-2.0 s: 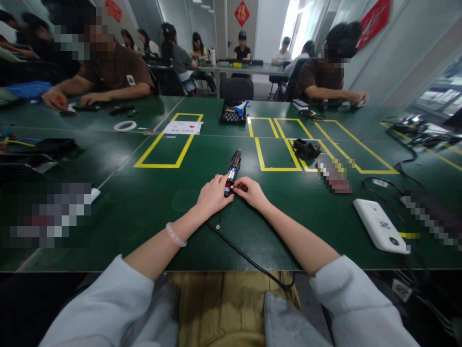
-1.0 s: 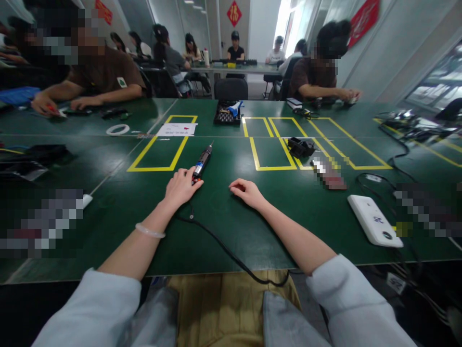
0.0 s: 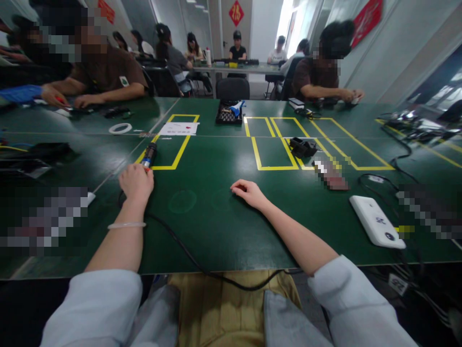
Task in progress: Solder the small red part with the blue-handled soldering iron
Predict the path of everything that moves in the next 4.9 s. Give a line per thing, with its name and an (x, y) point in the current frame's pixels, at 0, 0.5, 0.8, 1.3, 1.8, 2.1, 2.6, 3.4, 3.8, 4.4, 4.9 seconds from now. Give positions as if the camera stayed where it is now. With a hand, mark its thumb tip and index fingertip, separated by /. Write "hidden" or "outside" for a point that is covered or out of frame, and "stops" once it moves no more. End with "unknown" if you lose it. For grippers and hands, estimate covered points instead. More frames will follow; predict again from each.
blue-handled corded soldering iron: (148, 159) (146, 163) (146, 163) (146, 163) (146, 163) (146, 163) (147, 161) (158, 163) (200, 167) (228, 175) (229, 175)
left hand: (154, 170)/(148, 170) (226, 193)/(230, 185) (228, 194)/(231, 185) (227, 194)/(231, 184) (229, 195)/(230, 191) (228, 192)/(228, 190) (164, 173)/(146, 164) (173, 178)/(161, 171) (205, 186)/(199, 173) (227, 197)/(228, 179) (229, 196)/(228, 179)

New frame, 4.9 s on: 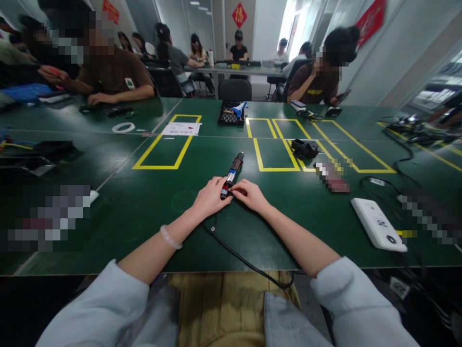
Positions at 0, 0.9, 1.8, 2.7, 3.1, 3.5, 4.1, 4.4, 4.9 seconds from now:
blue-handled corded soldering iron: (232, 175) (200, 165) (143, 161) (143, 163) (143, 163) (143, 163) (143, 163) (143, 161) (149, 163)
left hand: (231, 196)/(230, 179) (200, 180)/(195, 167) (150, 174)/(140, 172) (231, 194)/(233, 187) (232, 194)/(231, 191) (233, 196)/(232, 190) (200, 172)/(198, 167) (156, 175)/(135, 165) (163, 178)/(147, 173)

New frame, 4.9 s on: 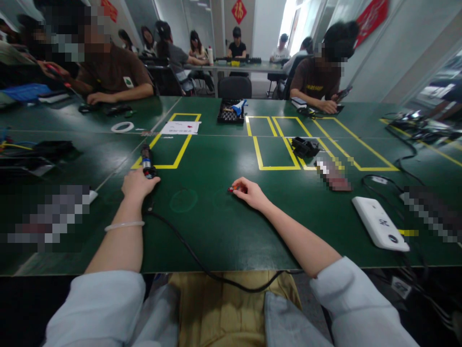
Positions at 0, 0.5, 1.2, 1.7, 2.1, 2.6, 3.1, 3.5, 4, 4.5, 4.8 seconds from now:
blue-handled corded soldering iron: (147, 163) (211, 166) (229, 173) (230, 171) (221, 168) (157, 161) (142, 160) (144, 157) (141, 162) stops
left hand: (162, 178)/(146, 173) (214, 187)/(208, 172) (230, 195)/(227, 176) (234, 190)/(228, 174) (221, 187)/(218, 170) (165, 174)/(152, 165) (148, 175)/(136, 169) (159, 167)/(156, 165) (230, 193)/(233, 185) stops

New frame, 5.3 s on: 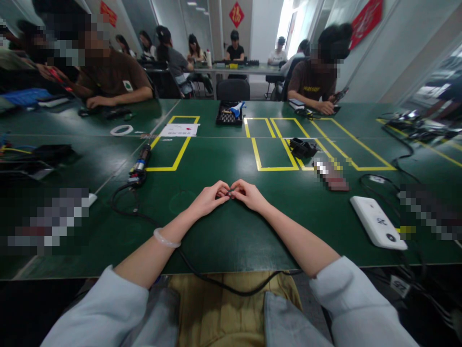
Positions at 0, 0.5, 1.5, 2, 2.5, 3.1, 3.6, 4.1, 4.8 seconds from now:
blue-handled corded soldering iron: (140, 166) (140, 166) (145, 164) (201, 166) (226, 174) (226, 174) (217, 170) (156, 162) (147, 160)
left hand: (230, 198)/(230, 191) (226, 191)/(226, 189) (160, 178)/(143, 171) (206, 185)/(199, 172) (228, 197)/(225, 181) (230, 193)/(224, 177) (215, 187)/(212, 171) (162, 175)/(150, 166) (161, 171)/(157, 171)

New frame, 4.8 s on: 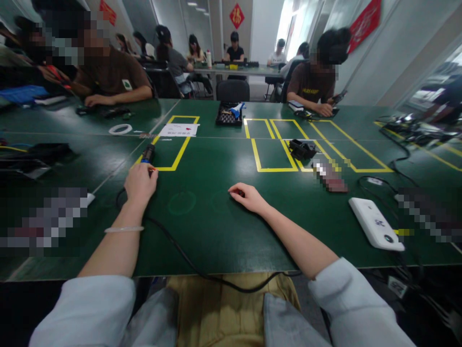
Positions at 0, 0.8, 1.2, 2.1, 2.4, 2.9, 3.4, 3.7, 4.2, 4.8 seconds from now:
blue-handled corded soldering iron: (147, 160) (143, 165) (143, 165) (145, 161) (144, 164) (174, 165) (222, 175) (225, 177) (224, 175) (170, 164)
left hand: (160, 171)/(155, 171) (229, 197)/(231, 189) (229, 195)/(230, 188) (168, 174)/(155, 161) (153, 181)/(141, 171) (184, 183)/(175, 172) (224, 197)/(223, 178) (227, 198)/(227, 179) (228, 194)/(224, 177) (175, 178)/(166, 167)

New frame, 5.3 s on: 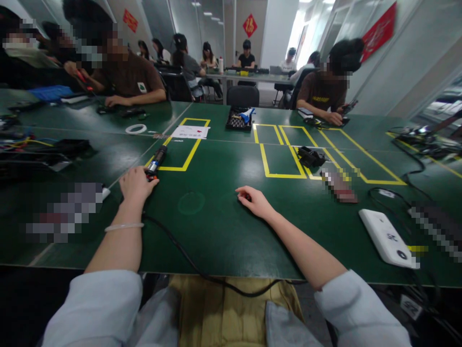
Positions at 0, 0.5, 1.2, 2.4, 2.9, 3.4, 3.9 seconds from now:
left hand: (158, 179)/(145, 171) (183, 173)/(181, 172) (238, 197)/(240, 190) (239, 197)/(239, 195) (217, 177)/(218, 175) (164, 179)/(147, 172) (173, 180)/(161, 172)

